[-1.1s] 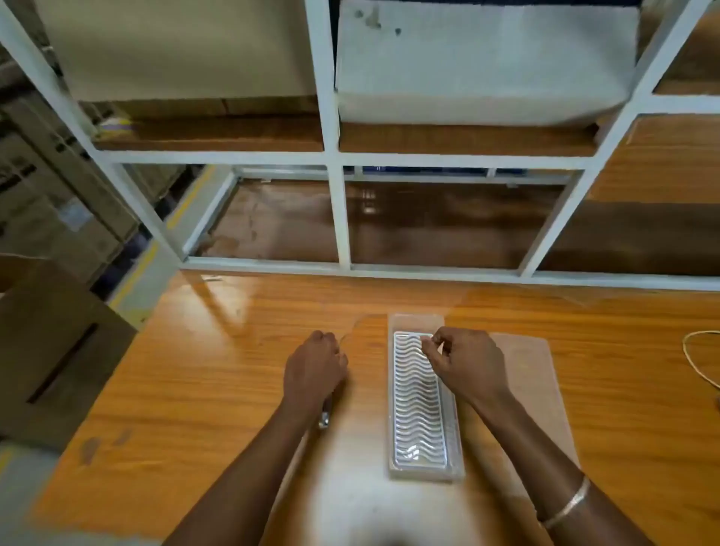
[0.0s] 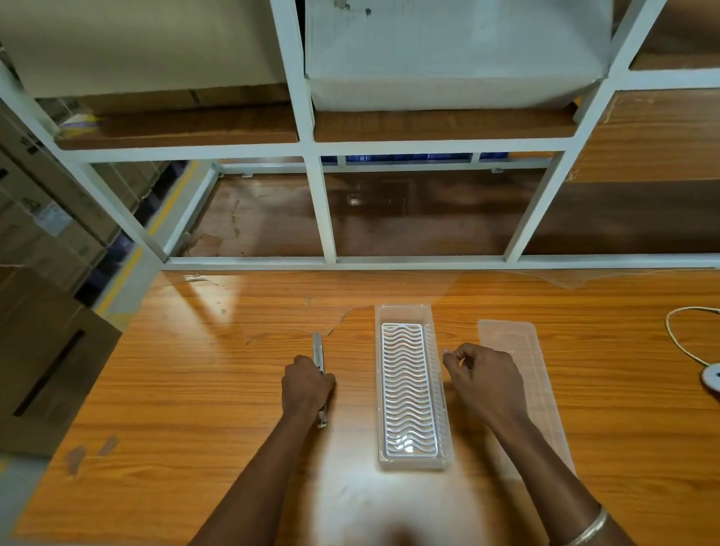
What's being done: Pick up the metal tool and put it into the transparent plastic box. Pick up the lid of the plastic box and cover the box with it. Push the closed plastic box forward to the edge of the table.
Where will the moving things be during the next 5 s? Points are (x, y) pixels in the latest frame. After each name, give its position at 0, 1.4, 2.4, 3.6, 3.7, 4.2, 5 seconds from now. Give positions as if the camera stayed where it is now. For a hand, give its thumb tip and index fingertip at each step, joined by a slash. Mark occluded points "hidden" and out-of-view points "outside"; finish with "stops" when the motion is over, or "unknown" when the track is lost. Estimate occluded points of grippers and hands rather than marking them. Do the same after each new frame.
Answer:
slim metal tool: (321, 381) (342, 326) (407, 378) stops
translucent plastic lid: (525, 396) (525, 396) (525, 396) (440, 373) (421, 379) (408, 383) (413, 384)
left hand: (332, 376)/(313, 377) (349, 346)/(342, 312) (403, 354)/(407, 353) (366, 365)/(376, 369) (367, 362)/(378, 368) (382, 366)/(377, 364) (412, 485)/(391, 470)
right hand: (445, 351)/(450, 370) (444, 324)/(449, 347) (524, 371)/(529, 384) (410, 373)/(458, 335) (391, 376)/(437, 336) (387, 381)/(422, 345) (429, 374)/(437, 376)

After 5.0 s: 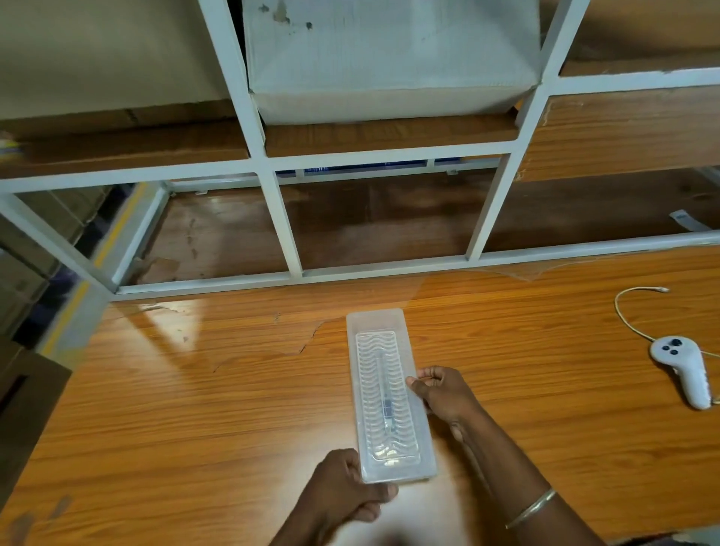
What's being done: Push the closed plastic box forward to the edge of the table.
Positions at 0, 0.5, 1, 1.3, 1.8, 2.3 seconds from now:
left hand: (398, 498)/(376, 484) (398, 494)/(372, 474) (395, 490)/(370, 469) (396, 490)/(373, 468) (395, 484)/(367, 471) (386, 426)/(356, 446)
right hand: (405, 381)/(413, 382) (404, 381)/(412, 381) (386, 312)/(392, 326) (382, 308)/(394, 319) (382, 306)/(394, 320) (392, 313)/(394, 301)

